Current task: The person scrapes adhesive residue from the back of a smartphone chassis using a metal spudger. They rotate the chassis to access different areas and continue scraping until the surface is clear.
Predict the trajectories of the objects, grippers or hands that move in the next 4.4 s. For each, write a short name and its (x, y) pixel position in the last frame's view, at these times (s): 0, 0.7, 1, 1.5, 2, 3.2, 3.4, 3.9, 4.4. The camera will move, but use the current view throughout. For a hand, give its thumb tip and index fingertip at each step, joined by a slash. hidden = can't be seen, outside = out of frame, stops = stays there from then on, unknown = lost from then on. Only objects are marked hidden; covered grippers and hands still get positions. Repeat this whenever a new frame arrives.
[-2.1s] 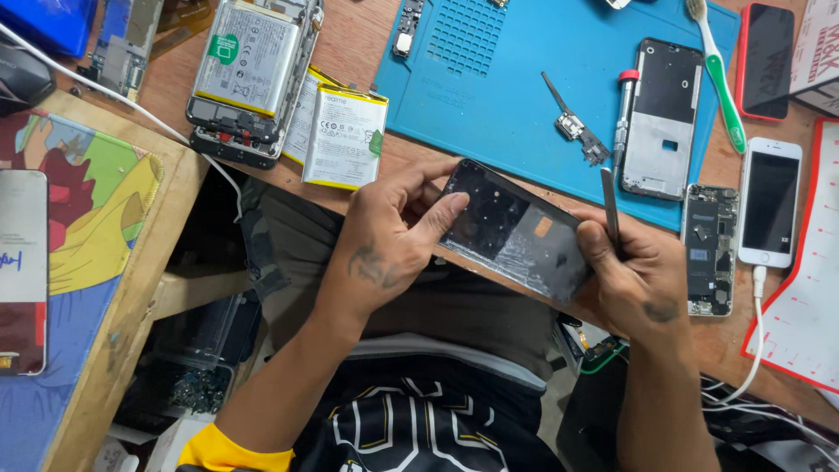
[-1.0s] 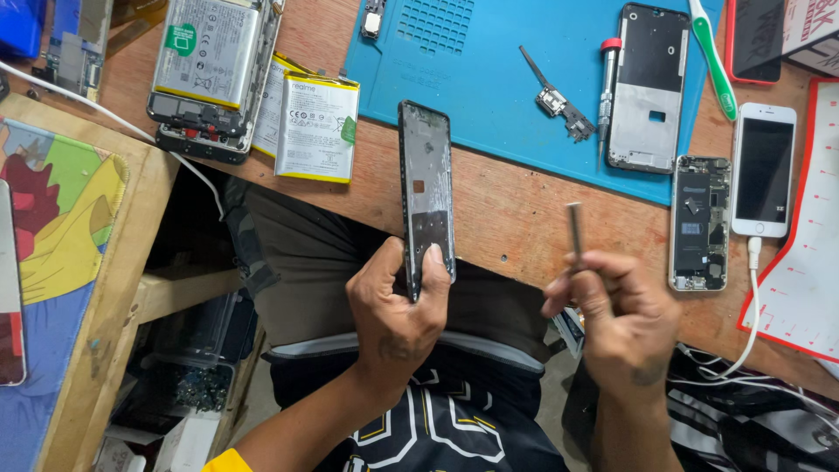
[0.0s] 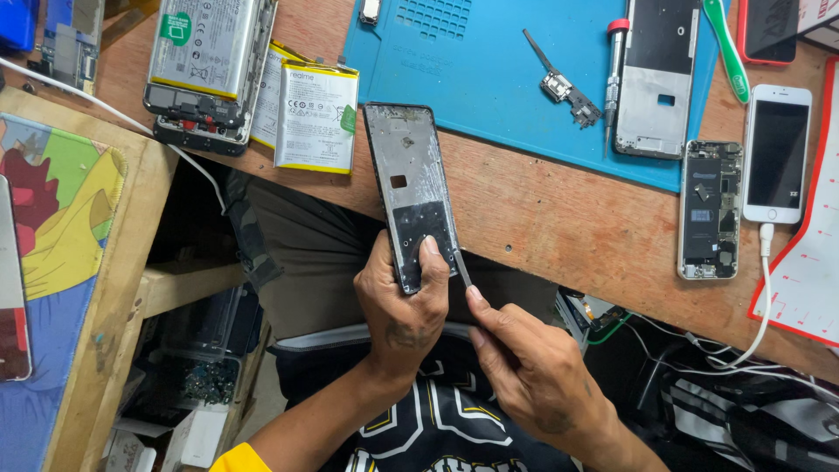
grey and black smartphone chassis: (410, 194) (415, 197) (416, 196) (412, 196) (412, 196) (413, 199) (417, 206) (429, 221) (433, 220)
thin metal spudger: (467, 281) (470, 272) (466, 259) (466, 266) (458, 239) (456, 226) (455, 209) (465, 222) (474, 252)
left hand: (431, 237)/(430, 253) (435, 236)/(438, 242) (435, 237)/(437, 241) (431, 236)/(436, 241) (430, 239)/(434, 240) (430, 245)/(439, 249) (435, 247)/(441, 253) (445, 261)/(451, 264) (453, 267)/(454, 272)
right hand: (472, 337)/(465, 290) (482, 327)/(473, 284) (476, 316)/(468, 277) (476, 316)/(468, 276) (467, 293)/(459, 258) (466, 283)/(460, 248) (466, 266)/(462, 233) (471, 275)/(465, 240) (477, 300)/(476, 265)

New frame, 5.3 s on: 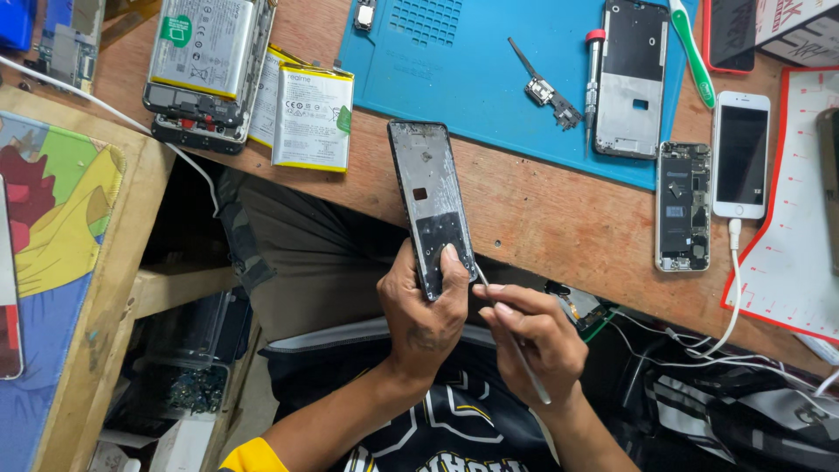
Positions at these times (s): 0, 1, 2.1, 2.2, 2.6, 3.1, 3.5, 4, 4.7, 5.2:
thin metal spudger: (513, 336) (509, 326) (504, 314) (506, 343) (494, 291) (482, 212) (501, 312) (495, 264) (504, 349) (510, 337)
right hand: (486, 310)/(501, 311) (480, 285)/(495, 294) (478, 284)/(490, 273) (482, 311)/(492, 302) (479, 283)/(484, 270) (466, 208)/(471, 190) (484, 294)/(491, 286) (480, 250)/(489, 247) (481, 322)/(491, 314) (493, 325)/(501, 316)

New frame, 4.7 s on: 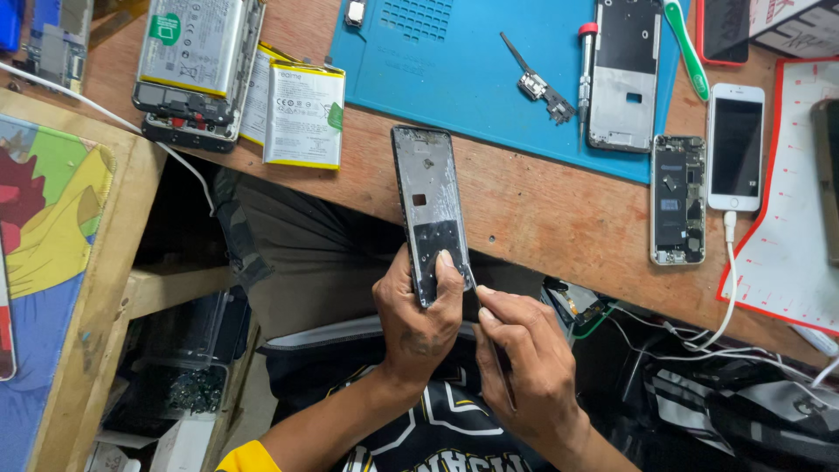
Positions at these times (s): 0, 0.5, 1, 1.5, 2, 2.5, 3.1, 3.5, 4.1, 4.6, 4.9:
thin metal spudger: (498, 351) (504, 340) (496, 296) (483, 215) (501, 319) (498, 317) (483, 218) (505, 344) (512, 341) (509, 347) (503, 319)
right hand: (475, 323)/(485, 316) (487, 327)/(495, 318) (479, 284)/(487, 280) (462, 200)/(473, 197) (481, 300)/(488, 295) (481, 297)/(491, 296) (463, 205)/(473, 198) (486, 333)/(497, 324) (492, 329)/(503, 324) (489, 331)/(501, 329) (484, 303)/(495, 299)

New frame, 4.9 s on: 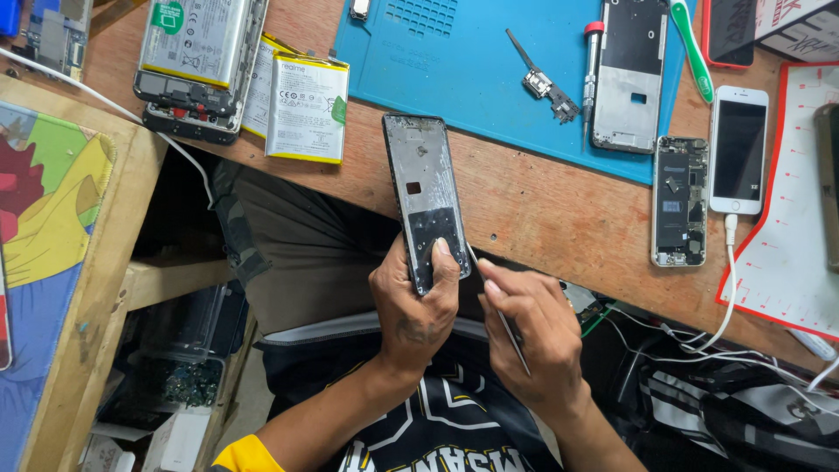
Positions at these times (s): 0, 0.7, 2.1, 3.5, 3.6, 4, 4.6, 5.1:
grey and black smartphone chassis: (426, 201) (427, 205) (404, 246) (416, 249) (417, 249) (420, 252) (419, 255) (391, 243)
thin metal spudger: (499, 312) (493, 281) (493, 227) (488, 255) (486, 255) (482, 259) (480, 273) (510, 305)
left hand: (444, 238)/(451, 254) (445, 242)/(453, 249) (403, 286)/(413, 305) (420, 289)/(426, 305) (422, 290)/(426, 309) (425, 293)/(427, 315) (428, 294)/(430, 317) (398, 291)/(416, 301)
right hand: (481, 296)/(492, 292) (477, 266)/(487, 264) (473, 225)/(478, 213) (469, 244)/(480, 237) (467, 244)/(479, 239) (465, 248)/(476, 241) (462, 261)/(472, 252) (488, 293)/(494, 274)

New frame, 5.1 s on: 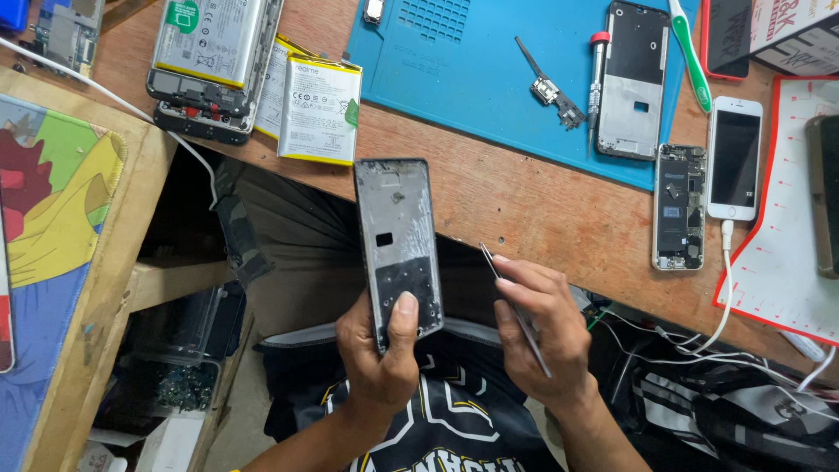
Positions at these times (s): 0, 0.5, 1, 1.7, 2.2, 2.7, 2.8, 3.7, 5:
grey and black smartphone chassis: (399, 249) (397, 236) (407, 216) (474, 312) (470, 296) (473, 290) (472, 285) (476, 244) (475, 243)
thin metal spudger: (516, 312) (497, 317) (550, 351) (626, 246) (605, 263) (564, 272) (558, 275) (566, 327) (591, 306)
left hand: (406, 297)/(422, 307) (400, 279)/(416, 292) (413, 264)/(428, 277) (454, 365)/(457, 392) (454, 349)/(458, 375) (465, 338)/(465, 347) (462, 331)/(460, 345) (436, 293)/(437, 301) (377, 287)/(374, 265)
right hand: (494, 299)/(501, 281) (479, 282)/(481, 266) (506, 311)/(514, 297) (576, 178)/(564, 194) (551, 218)/(537, 227) (524, 213)/(532, 228) (521, 217)/(534, 233) (506, 296)/(507, 319) (594, 287)/(547, 275)

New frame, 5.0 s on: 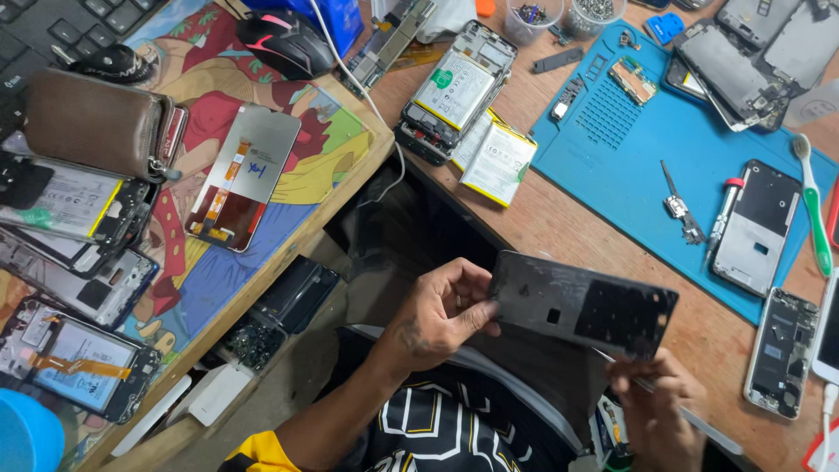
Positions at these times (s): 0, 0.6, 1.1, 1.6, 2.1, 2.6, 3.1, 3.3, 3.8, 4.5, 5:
grey and black smartphone chassis: (581, 307) (601, 307) (602, 309) (590, 317) (577, 302) (584, 281) (554, 285) (546, 254) (387, 171) (343, 147) (343, 148)
thin metal spudger: (671, 405) (662, 388) (668, 394) (662, 399) (648, 384) (650, 361) (631, 334) (637, 325) (646, 326) (644, 328) (648, 300)
left hand: (497, 308)/(497, 292) (530, 334)/(521, 314) (554, 311)/(548, 278) (532, 321)/(531, 295) (544, 325)/(547, 299) (512, 289)/(522, 262) (528, 274)/(536, 270) (520, 268)/(525, 256) (371, 195)/(373, 165) (353, 196)/(307, 141) (350, 196)/(308, 145)
right hand: (680, 386)/(630, 366) (632, 335)/(615, 338) (642, 341)/(624, 337) (630, 344)/(609, 347) (614, 330)/(592, 329) (619, 311)/(598, 313) (592, 292)/(569, 300) (607, 287)/(589, 283) (618, 287)/(603, 282) (616, 290)/(603, 287) (622, 294)/(614, 282)

